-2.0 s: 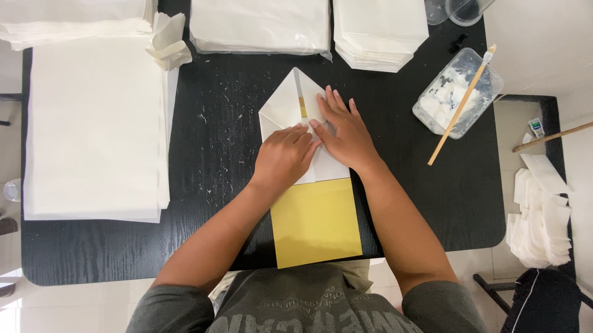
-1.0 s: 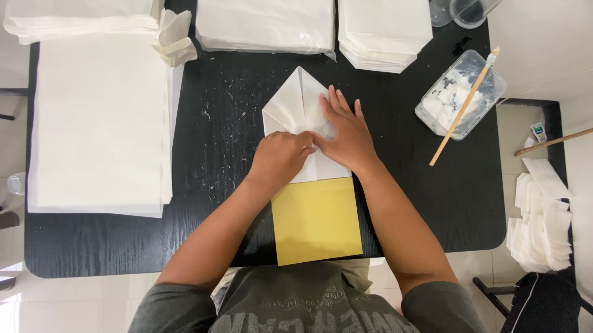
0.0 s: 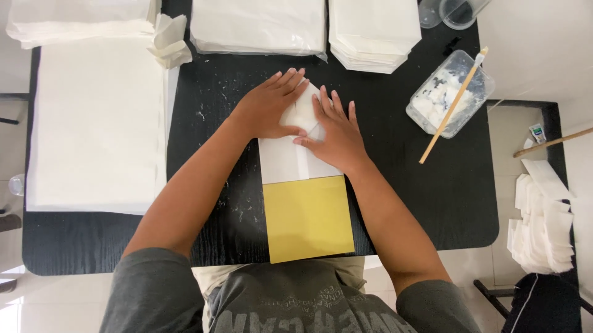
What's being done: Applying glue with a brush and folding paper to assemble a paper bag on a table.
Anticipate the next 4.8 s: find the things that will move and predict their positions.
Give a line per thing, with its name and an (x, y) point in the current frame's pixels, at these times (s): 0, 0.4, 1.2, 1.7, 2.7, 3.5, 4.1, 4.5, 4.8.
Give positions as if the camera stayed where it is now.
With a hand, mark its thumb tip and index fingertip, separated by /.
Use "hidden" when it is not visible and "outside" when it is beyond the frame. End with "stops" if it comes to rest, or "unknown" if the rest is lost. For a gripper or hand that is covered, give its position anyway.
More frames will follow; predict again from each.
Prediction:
left hand: (307, 133)/(307, 84) (309, 147)/(307, 78) (303, 150)/(307, 74) (311, 148)/(309, 76) (283, 138)/(293, 119) (287, 138)/(291, 122) (284, 136)/(286, 131) (290, 142)/(293, 137) (286, 133)/(289, 128)
right hand: (293, 140)/(313, 98) (299, 129)/(316, 97) (307, 124)/(324, 84) (300, 131)/(311, 97) (294, 153)/(303, 101) (298, 138)/(292, 138) (294, 139)/(295, 137) (298, 142)/(299, 137) (296, 122)/(295, 120)

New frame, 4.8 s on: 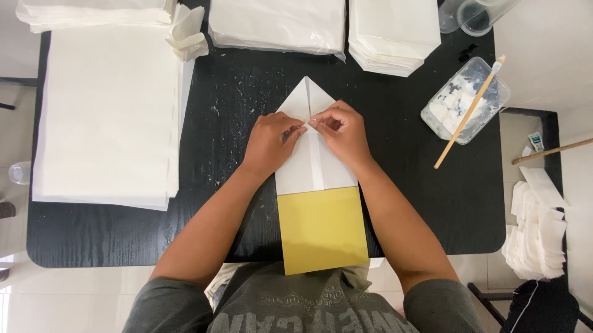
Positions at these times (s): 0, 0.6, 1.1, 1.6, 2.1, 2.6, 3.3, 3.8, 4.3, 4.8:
white paper bag with yellow card insert: (317, 179) (317, 179) (317, 178) (316, 177) (318, 177) (316, 178) (315, 176) (316, 178) (324, 189) (322, 187)
left hand: (300, 132)/(303, 127) (301, 129)/(307, 124) (303, 132)/(308, 126) (304, 131)/(304, 121) (303, 130)/(304, 121) (300, 127)/(274, 87) (297, 125)/(275, 85) (296, 126)/(275, 86) (304, 136)/(295, 109) (301, 136)/(297, 117)
right hand: (311, 122)/(311, 120) (315, 113)/(315, 105) (316, 122)/(326, 100) (315, 114)/(331, 96) (317, 125)/(340, 88) (318, 117)/(340, 90) (319, 117)/(339, 87) (316, 118)/(339, 86) (314, 126)/(335, 94) (313, 123)/(330, 89)

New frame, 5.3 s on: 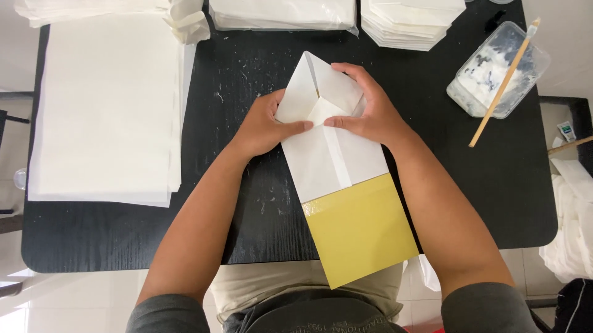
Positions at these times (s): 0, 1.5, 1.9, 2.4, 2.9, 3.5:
white paper bag with yellow card insert: (341, 174) (337, 204) (343, 197) stops
left hand: (313, 124)/(309, 99) (306, 116)/(296, 117) (292, 109)/(298, 104) (302, 114)/(304, 101) (311, 132)/(316, 122) (311, 126)/(307, 94)
right hand: (325, 122)/(334, 66) (300, 146)/(309, 89) (314, 128)/(330, 73) (301, 136)/(315, 86) (306, 129)/(321, 82) (309, 127)/(322, 80)

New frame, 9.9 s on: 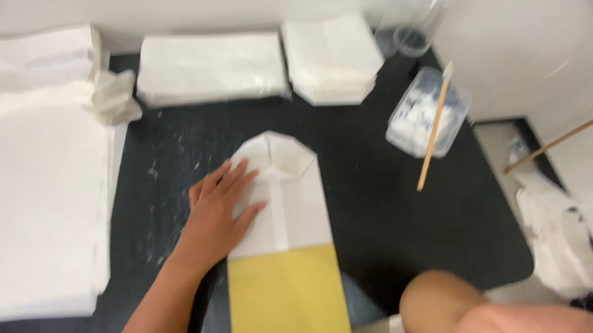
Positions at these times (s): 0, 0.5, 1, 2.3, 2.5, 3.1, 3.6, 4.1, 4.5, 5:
long wooden glue brush: (435, 126) (435, 126) (435, 126) (530, 110) (513, 105) (491, 106) (506, 109) (538, 113) (534, 119) (534, 120)

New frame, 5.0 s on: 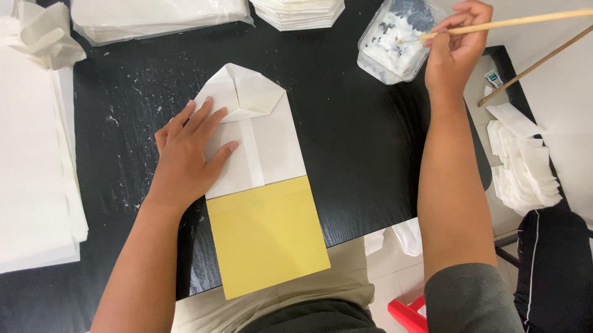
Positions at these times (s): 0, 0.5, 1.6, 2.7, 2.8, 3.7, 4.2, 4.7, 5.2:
long wooden glue brush: (500, 24) (505, 29) (497, 31) (497, 30) (498, 30) (493, 18) (486, 19) (494, 13) (483, 8)
right hand: (445, 32)/(454, 13) (439, 29)/(447, 11) (439, 33)/(442, 11) (434, 37)/(439, 11) (434, 35)/(442, 10) (437, 36)/(444, 8) (421, 23)/(424, 12) (436, 20)/(438, 9) (432, 18)/(433, 7)

